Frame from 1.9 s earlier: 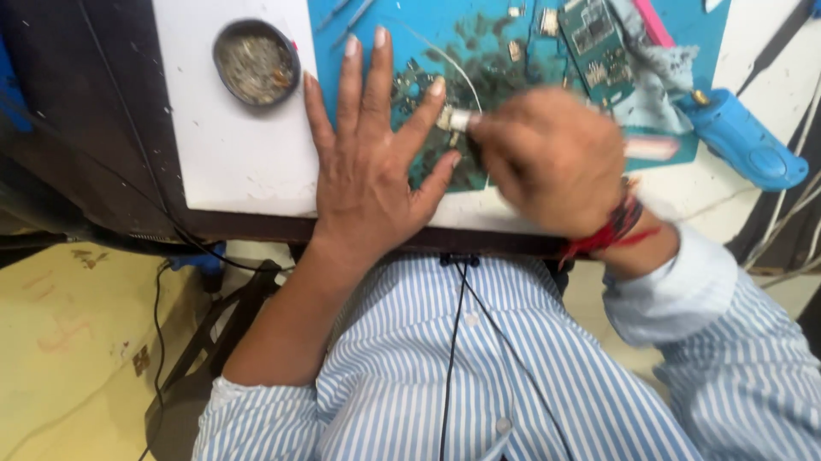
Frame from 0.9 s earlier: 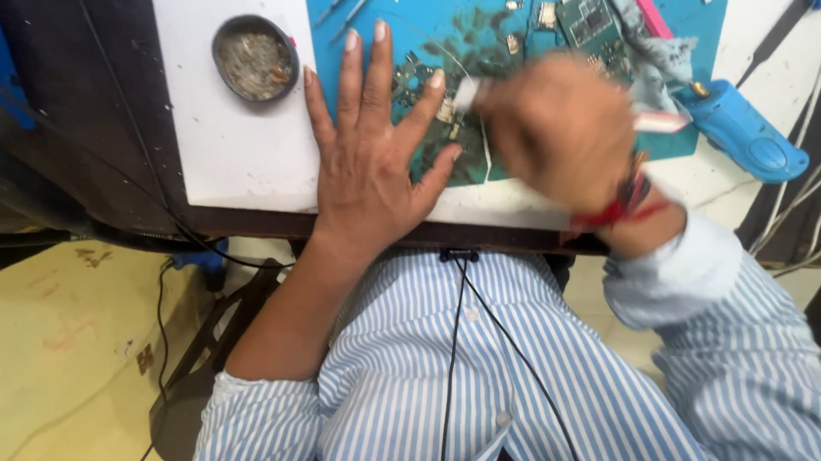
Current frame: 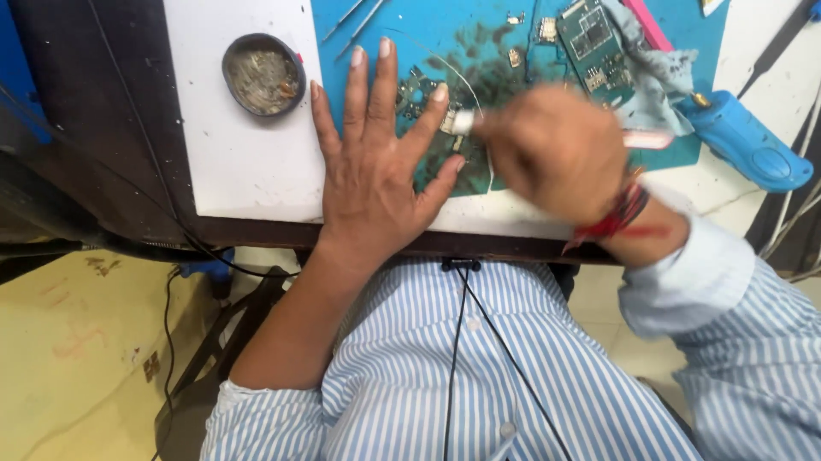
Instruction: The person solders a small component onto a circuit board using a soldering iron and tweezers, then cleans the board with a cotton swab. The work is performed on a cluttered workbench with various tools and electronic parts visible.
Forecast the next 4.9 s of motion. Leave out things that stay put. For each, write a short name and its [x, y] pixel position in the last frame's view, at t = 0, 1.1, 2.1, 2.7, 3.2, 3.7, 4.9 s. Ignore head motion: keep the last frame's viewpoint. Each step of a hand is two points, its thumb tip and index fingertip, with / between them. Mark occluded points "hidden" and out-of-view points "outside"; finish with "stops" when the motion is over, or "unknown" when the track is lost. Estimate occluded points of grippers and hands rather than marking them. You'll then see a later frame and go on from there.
white and red toothbrush: [562, 131] [680, 46] stops
light blue cleaning cloth: [654, 74] [635, 61] [447, 124] [451, 118] [629, 139] [477, 115] [460, 129]
left hand: [458, 155]/[438, 88] [440, 144]/[442, 82] [440, 147]/[441, 87] [448, 153]/[442, 88] [454, 152]/[442, 87] [445, 147]/[445, 85] [453, 149]/[446, 86]
right hand: [496, 112]/[493, 106] [675, 121]/[694, 94] [457, 144]/[462, 133] [466, 131]/[477, 128] [640, 80]/[653, 97] [489, 135]/[476, 123] [476, 137]/[469, 128]

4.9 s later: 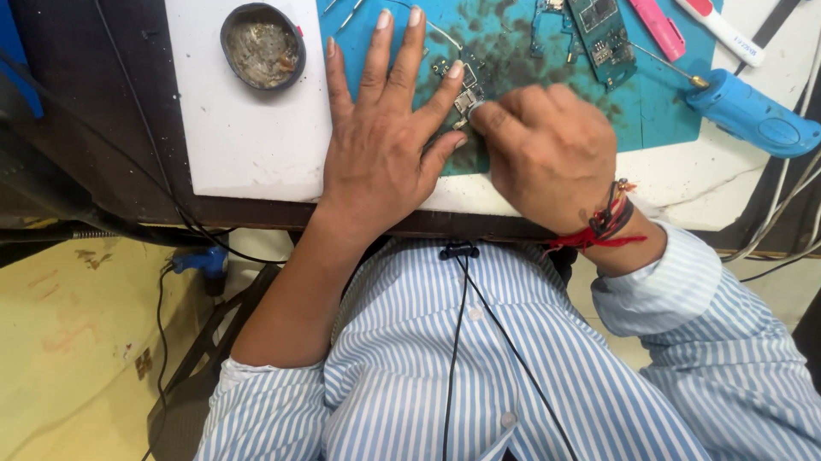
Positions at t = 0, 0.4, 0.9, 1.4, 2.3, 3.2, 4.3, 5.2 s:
white and red toothbrush: [712, 20] [712, 20] [712, 20] [712, 20] [712, 20] [712, 20] [613, 99] [573, 124]
light blue cleaning cloth: [477, 111] [476, 113] [481, 115] [479, 113] [494, 101] hidden outside outside
right hand: [489, 124]/[483, 114] [493, 129]/[481, 117] [493, 133]/[479, 117] [492, 137]/[478, 122] [496, 122]/[491, 111] [741, 25]/outside [559, 113]/[550, 103] [492, 131]/[482, 119]

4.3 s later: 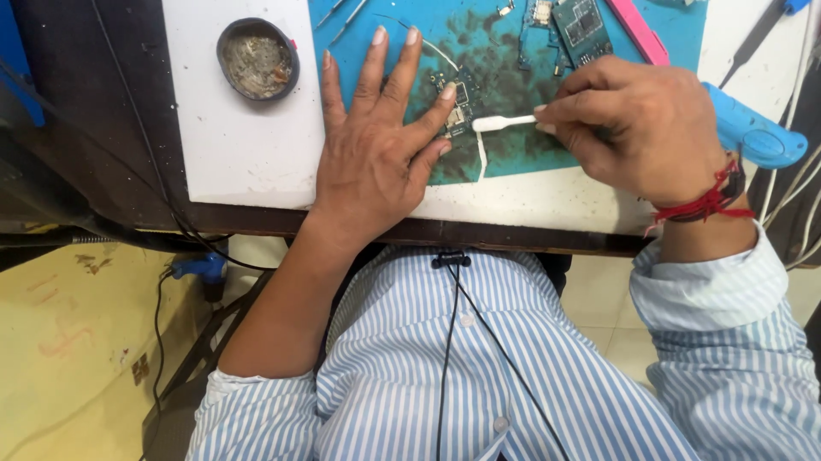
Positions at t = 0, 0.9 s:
white and red toothbrush: [584, 117] [544, 139]
right hand: [544, 128]/[535, 118] [479, 144]/[469, 132]

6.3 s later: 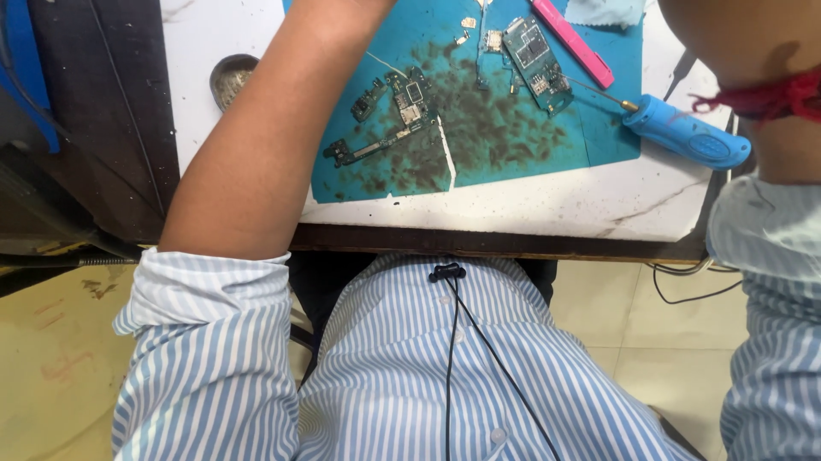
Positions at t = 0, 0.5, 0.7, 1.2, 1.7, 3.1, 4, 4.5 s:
white and red toothbrush: hidden hidden hidden [544, 104] [529, 89] [528, 126] [513, 137] [519, 134]

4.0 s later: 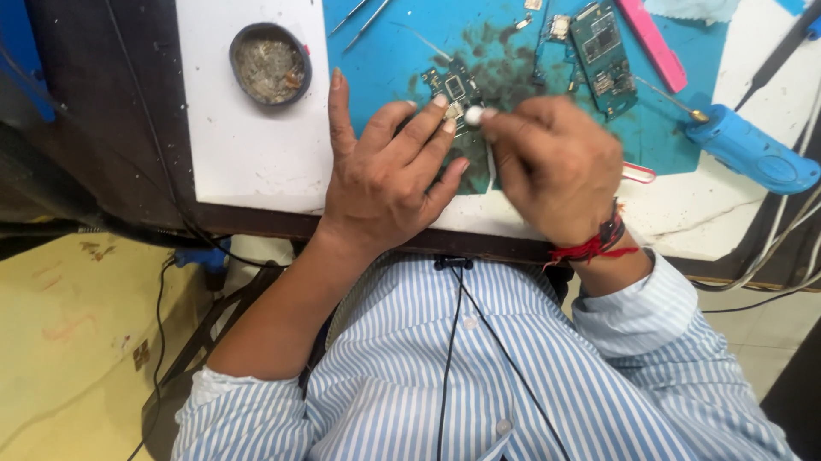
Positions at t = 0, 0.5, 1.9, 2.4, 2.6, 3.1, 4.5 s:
white and red toothbrush: [561, 146] [567, 143] [588, 78] [585, 75] [573, 83] [571, 100] [559, 109]
left hand: [457, 161]/[444, 127] [455, 160]/[440, 129] [455, 162]/[438, 131] [453, 161]/[436, 127] [458, 162]/[441, 126] [454, 156]/[439, 124] [442, 152]/[437, 123]
right hand: [496, 126]/[490, 113] [497, 130]/[490, 117] [520, 117]/[491, 109] [528, 118]/[488, 113] [516, 123]/[481, 120] [510, 129]/[480, 123] [485, 136]/[484, 127]

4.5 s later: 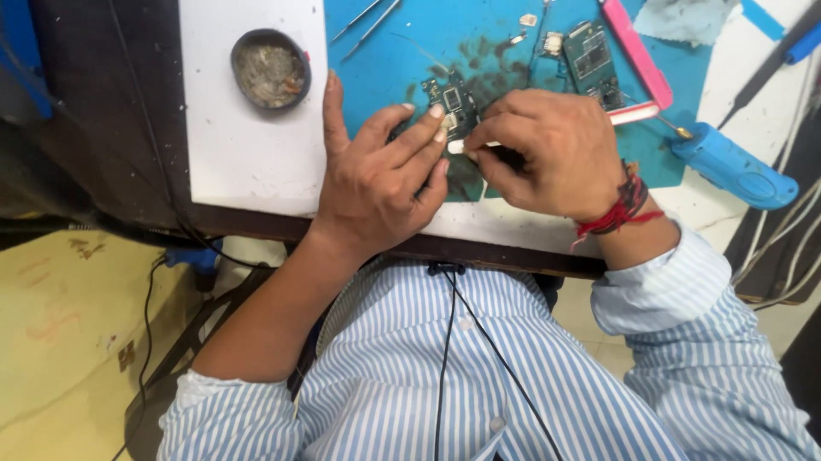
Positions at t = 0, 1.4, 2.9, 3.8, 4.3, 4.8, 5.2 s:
white and red toothbrush: [554, 128] [572, 123] [574, 120] [550, 115] [572, 111] [576, 114] [550, 129]
left hand: [442, 165]/[437, 137] [442, 170]/[438, 140] [454, 160]/[456, 101] stops
right hand: [483, 151]/[482, 143] [489, 145]/[487, 139] [500, 148]/[488, 141] [489, 147]/[484, 144] [500, 141]/[497, 134] [504, 143]/[491, 138] [487, 148]/[476, 143]

